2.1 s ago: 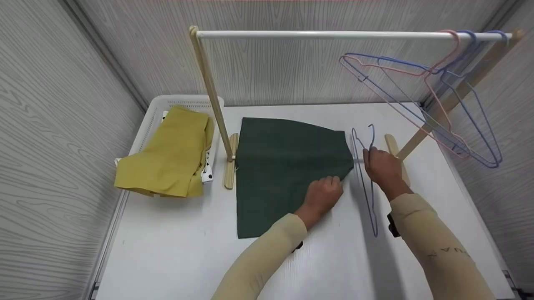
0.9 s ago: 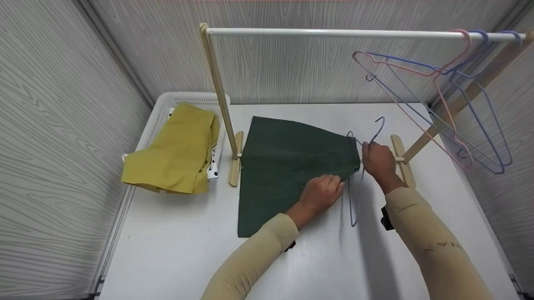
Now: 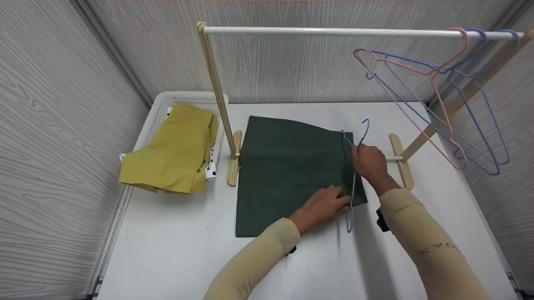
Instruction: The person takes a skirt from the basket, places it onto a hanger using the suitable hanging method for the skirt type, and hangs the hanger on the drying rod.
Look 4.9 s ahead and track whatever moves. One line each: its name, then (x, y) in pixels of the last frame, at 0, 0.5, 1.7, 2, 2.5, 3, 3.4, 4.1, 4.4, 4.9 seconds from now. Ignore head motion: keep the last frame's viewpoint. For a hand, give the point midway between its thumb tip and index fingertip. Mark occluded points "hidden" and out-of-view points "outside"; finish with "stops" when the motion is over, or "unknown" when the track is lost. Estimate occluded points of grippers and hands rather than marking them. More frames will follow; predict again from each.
blue wire hanger: (351, 172) (343, 178) (329, 181) (333, 180) (328, 179) (323, 177) (318, 175) (310, 173) (307, 173) (304, 173)
left hand: (343, 199) (325, 179) (319, 157) (329, 157) (327, 160) (320, 158) (315, 155) (306, 153) (303, 152) (301, 152)
right hand: (353, 148) (339, 157) (342, 175) stops

